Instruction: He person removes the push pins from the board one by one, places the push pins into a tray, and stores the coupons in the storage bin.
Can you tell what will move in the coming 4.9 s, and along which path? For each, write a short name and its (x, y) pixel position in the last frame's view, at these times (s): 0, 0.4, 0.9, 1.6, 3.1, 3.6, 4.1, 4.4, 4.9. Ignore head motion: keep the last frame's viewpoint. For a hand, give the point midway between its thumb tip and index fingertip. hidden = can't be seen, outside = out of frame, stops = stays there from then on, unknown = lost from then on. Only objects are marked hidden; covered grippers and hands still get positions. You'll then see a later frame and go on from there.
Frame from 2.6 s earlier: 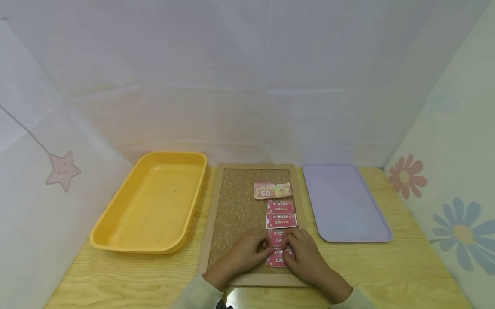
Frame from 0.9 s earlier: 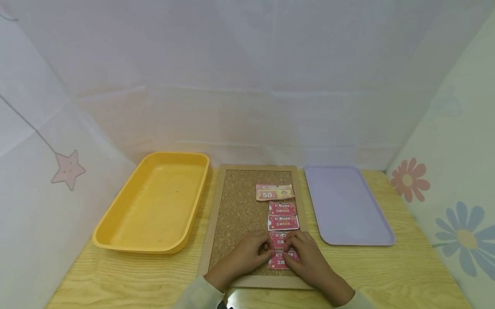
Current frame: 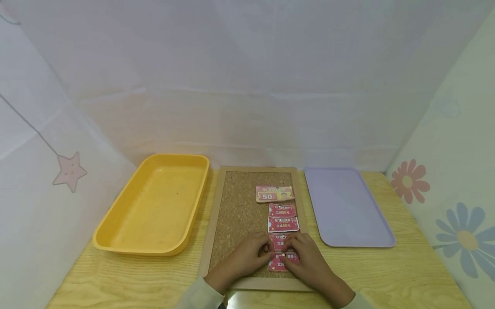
right hand: (276, 256) (277, 257) (278, 257) (278, 255) (278, 256) (278, 255) (278, 255) (278, 254) (282, 246)

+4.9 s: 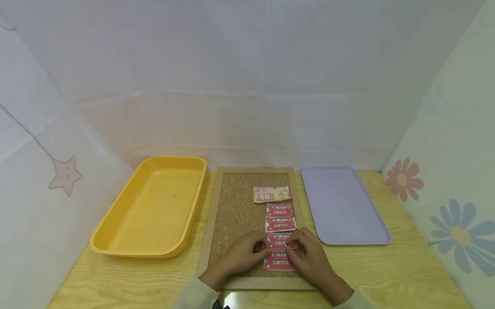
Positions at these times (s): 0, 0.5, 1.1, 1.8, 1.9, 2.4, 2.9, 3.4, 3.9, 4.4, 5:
pink coupon: (280, 261) (276, 253) (263, 235) (238, 215) (236, 213) (216, 201) (204, 198) (192, 198) (181, 199) (177, 201) (175, 203)
silver push pin: (286, 245) (297, 238) (305, 231) (307, 231) (307, 231) (309, 229) (313, 227) (312, 228) (313, 227) (314, 225) hidden
left hand: (263, 251) (259, 245) (246, 229) (219, 212) (217, 211) (195, 201) (184, 200) (171, 202) (160, 205) (156, 207) (154, 208)
right hand: (280, 246) (292, 238) (300, 233) (302, 231) (302, 231) (303, 231) (307, 229) (306, 228) (307, 228) (309, 227) (314, 225)

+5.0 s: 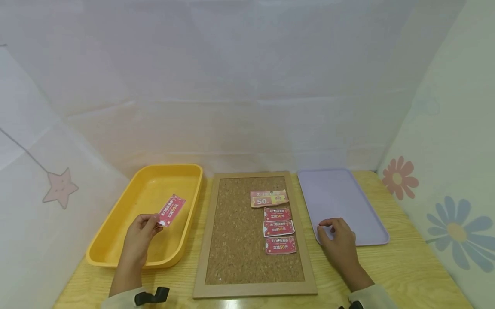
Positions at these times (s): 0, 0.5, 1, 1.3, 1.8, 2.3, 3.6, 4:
pink coupon: (171, 210) (172, 211) (171, 211) (173, 216) (176, 233) stops
left hand: (151, 216) (151, 216) (151, 215) (152, 216) (151, 215) (150, 214) (229, 217) unknown
right hand: (312, 227) (311, 227) (311, 228) (310, 228) (310, 228) (310, 228) (284, 231) unknown

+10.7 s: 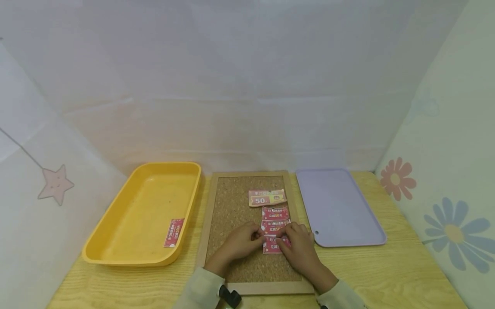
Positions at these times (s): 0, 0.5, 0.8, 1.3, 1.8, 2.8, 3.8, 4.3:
pink coupon: (277, 245) (277, 245) (277, 245) (277, 245) (277, 245) (258, 229) (208, 212) (182, 211)
silver push pin: (277, 239) (277, 237) (277, 237) (277, 236) (279, 235) (302, 232) hidden hidden
left hand: (257, 239) (257, 240) (257, 239) (257, 239) (257, 239) (238, 225) (188, 214) (162, 215)
right hand: (270, 239) (270, 239) (270, 238) (271, 237) (272, 235) (296, 233) (311, 229) (312, 228)

